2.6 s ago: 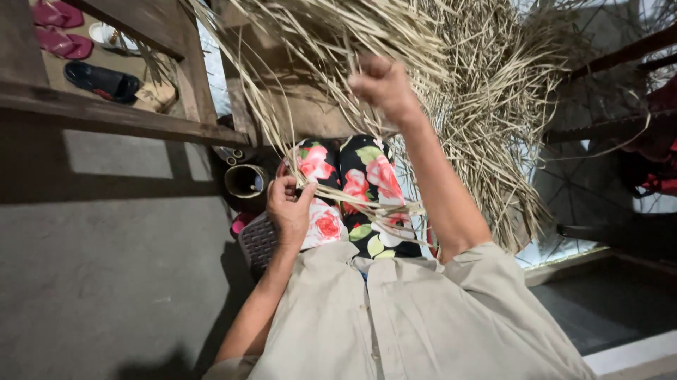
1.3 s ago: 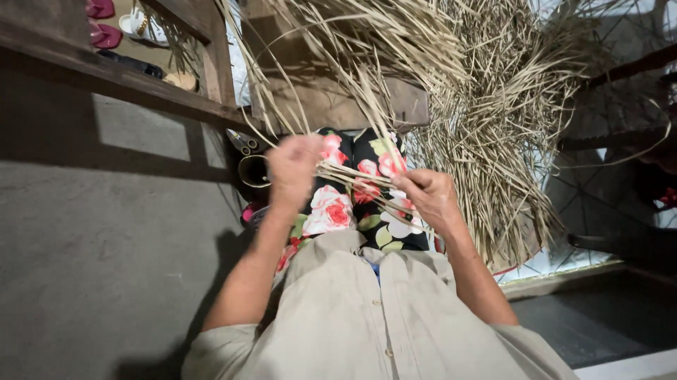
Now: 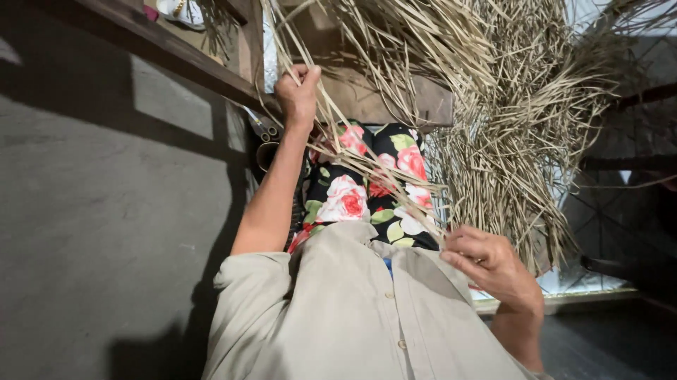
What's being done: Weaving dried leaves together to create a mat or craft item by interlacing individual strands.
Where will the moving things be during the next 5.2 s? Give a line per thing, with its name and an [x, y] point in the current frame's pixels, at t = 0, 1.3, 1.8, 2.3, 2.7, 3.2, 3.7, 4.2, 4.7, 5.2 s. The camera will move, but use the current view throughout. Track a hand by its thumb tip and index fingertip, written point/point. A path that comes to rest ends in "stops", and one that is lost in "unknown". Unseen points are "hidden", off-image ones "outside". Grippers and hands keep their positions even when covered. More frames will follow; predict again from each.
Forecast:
partly woven bunch of dried leaf strips: [344, 156] [344, 156] [344, 156] [344, 156] [338, 162] [339, 171] [340, 169] [332, 164] [336, 165] [341, 168]
single dried leaf strip: [370, 156] [357, 165] [353, 161] [354, 125] [396, 130] [390, 133] [399, 130] [381, 120] [383, 123] [388, 123]
left hand: [316, 70]/[315, 75] [357, 169]/[357, 165] [307, 165]/[306, 174] [311, 154]/[314, 159] [329, 163]/[329, 161] [334, 176]/[333, 169] [335, 173]/[336, 171] [330, 172]/[332, 170] [336, 170]/[337, 169] [337, 170]/[337, 169]
right hand: [442, 260]/[439, 259] [361, 175]/[358, 176] [400, 157]/[397, 156] [385, 160]/[381, 158] [357, 175]/[348, 166] [356, 182]/[349, 174] [349, 165]/[348, 163] [332, 167]/[337, 164] [338, 178]/[342, 170] [349, 177]/[357, 176]

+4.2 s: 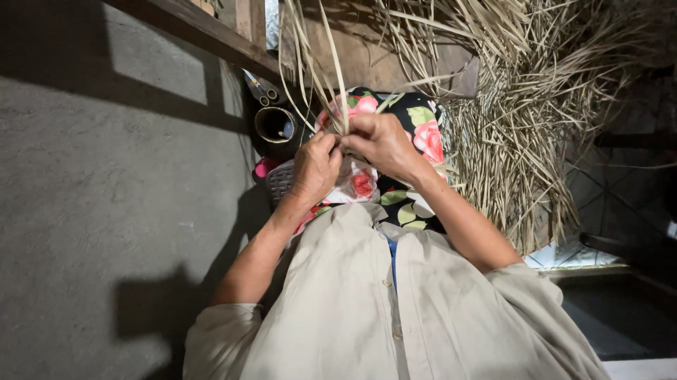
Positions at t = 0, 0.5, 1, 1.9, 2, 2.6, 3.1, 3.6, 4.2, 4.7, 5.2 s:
partly woven bunch of dried leaf strips: [343, 141] [348, 144] [353, 145] [353, 146] [353, 145] [352, 143] [348, 146] [354, 138] [358, 140] [355, 132] [358, 149]
single dried leaf strip: [400, 91] [403, 95] [407, 95] [431, 101] [430, 101] [431, 103] [420, 103] [415, 95] [417, 100] [421, 93] [410, 112]
left hand: [339, 147]/[340, 146] [345, 146]/[347, 145] [347, 146]/[347, 145] [350, 149]/[346, 148] [350, 150]/[344, 148] [349, 147]/[347, 143] [343, 144]/[341, 148] [351, 142]/[349, 142] [352, 143]/[353, 143] [352, 140]/[348, 145] [345, 143]/[348, 141]
right hand: [342, 143]/[347, 140] [350, 159]/[355, 150] [359, 154]/[368, 153] [355, 143]/[355, 138] [354, 145]/[357, 138] [347, 142]/[347, 133] [344, 158]/[351, 152] [365, 148]/[378, 147] [359, 144]/[359, 146] [361, 139]/[367, 133] [366, 168]/[366, 163]

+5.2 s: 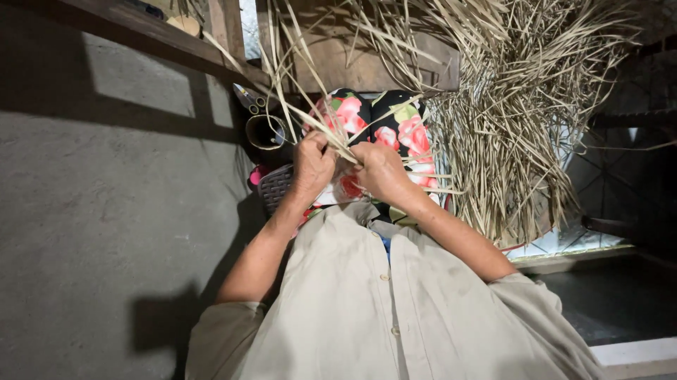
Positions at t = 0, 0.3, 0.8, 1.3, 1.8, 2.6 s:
single dried leaf strip: [394, 110] [384, 126] [386, 144] hidden hidden hidden
left hand: [332, 145]/[335, 143] [341, 145]/[336, 150] [343, 144]/[339, 149] [286, 57]/[286, 62] [332, 156]/[327, 154] [334, 151]/[322, 140]
right hand: [355, 168]/[354, 163] [389, 146]/[411, 121] [353, 169]/[358, 156] [352, 173]/[347, 163] [350, 168]/[344, 160] [349, 173]/[355, 174]

